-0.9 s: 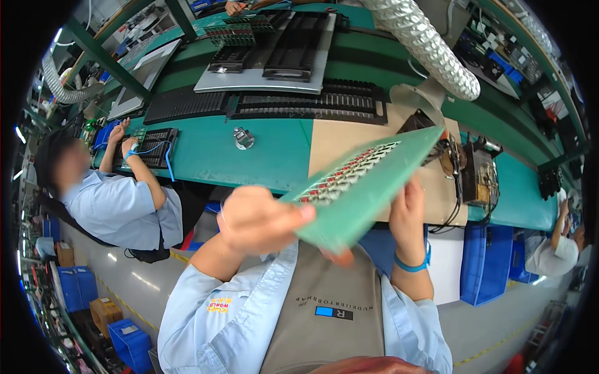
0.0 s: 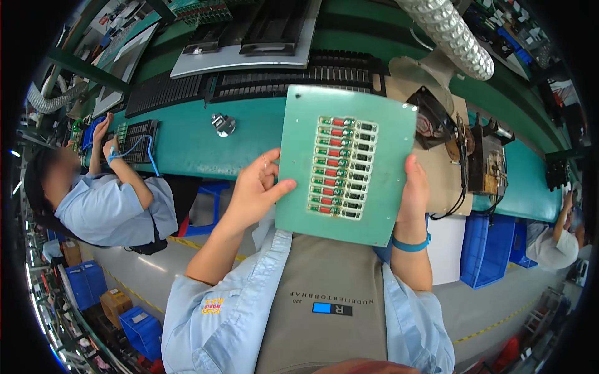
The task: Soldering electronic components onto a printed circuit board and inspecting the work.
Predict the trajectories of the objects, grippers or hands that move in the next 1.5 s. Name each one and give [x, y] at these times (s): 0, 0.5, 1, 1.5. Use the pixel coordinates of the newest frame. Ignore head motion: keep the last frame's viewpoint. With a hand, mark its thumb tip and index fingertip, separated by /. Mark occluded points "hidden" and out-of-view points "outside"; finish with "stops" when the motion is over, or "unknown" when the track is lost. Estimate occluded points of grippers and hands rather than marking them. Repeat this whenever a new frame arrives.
green fixture plate holding small circuit boards: [344, 166] [338, 148] [337, 138] [335, 137]
thin solder wire: [266, 162] [273, 153] [280, 145] [263, 148]
left hand: [291, 189]/[287, 156] [293, 171]/[288, 144] [295, 166]/[291, 136] [287, 168]/[281, 145]
right hand: [406, 161]/[386, 144] [379, 145]/[385, 121] [370, 133]/[380, 108] [382, 157]/[395, 130]

